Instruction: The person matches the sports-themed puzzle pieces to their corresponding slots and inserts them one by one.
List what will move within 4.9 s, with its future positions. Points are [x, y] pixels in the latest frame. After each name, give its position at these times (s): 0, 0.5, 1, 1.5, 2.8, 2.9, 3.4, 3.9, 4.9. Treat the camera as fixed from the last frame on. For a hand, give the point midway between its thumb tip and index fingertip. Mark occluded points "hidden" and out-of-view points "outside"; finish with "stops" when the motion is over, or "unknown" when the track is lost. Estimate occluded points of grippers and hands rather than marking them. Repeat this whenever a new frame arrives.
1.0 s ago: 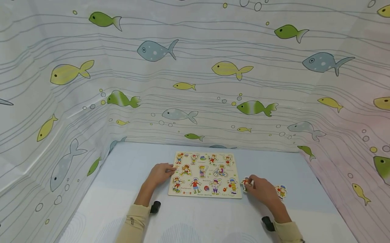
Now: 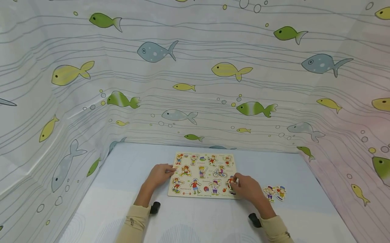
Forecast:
red-capped child puzzle piece: [232, 184] [222, 184] [213, 184] [203, 184] [196, 186] stops
right hand: [229, 185] [219, 184] [210, 185] [200, 185] [192, 187] stops

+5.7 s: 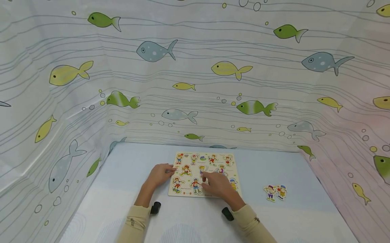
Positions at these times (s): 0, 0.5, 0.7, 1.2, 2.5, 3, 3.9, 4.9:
right hand: [200, 185] [210, 184] [212, 183] [222, 182] [252, 185] [262, 189] [266, 192] [268, 194]

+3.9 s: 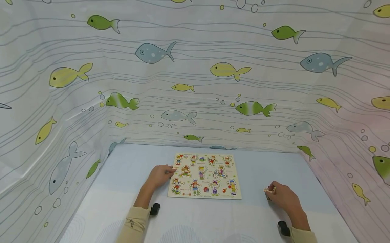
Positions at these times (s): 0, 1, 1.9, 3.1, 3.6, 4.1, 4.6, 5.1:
purple-capped child puzzle piece: [269, 192] [269, 193] [263, 191] [246, 184] [237, 183] [229, 184] [222, 185] [217, 187]
right hand: [265, 193] [268, 195] [263, 192] [243, 186] [234, 185] [225, 186] [219, 187] [214, 187]

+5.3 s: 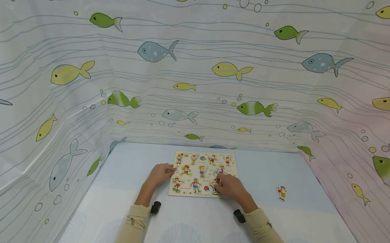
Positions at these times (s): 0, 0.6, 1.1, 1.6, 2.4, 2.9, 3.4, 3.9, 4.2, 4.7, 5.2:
right hand: [213, 187] [212, 188] [217, 185] [227, 183] [246, 183] [261, 186] [271, 186] [275, 189] [278, 191] stops

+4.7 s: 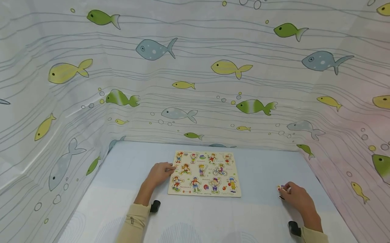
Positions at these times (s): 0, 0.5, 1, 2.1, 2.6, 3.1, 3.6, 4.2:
blue-capped basketball player puzzle piece: [282, 191] [280, 191] [270, 188] [255, 183] [247, 182] [238, 182] [233, 183] [233, 185]
right hand: [280, 192] [278, 191] [268, 189] [252, 184] [244, 183] [235, 184] [230, 185] [228, 186]

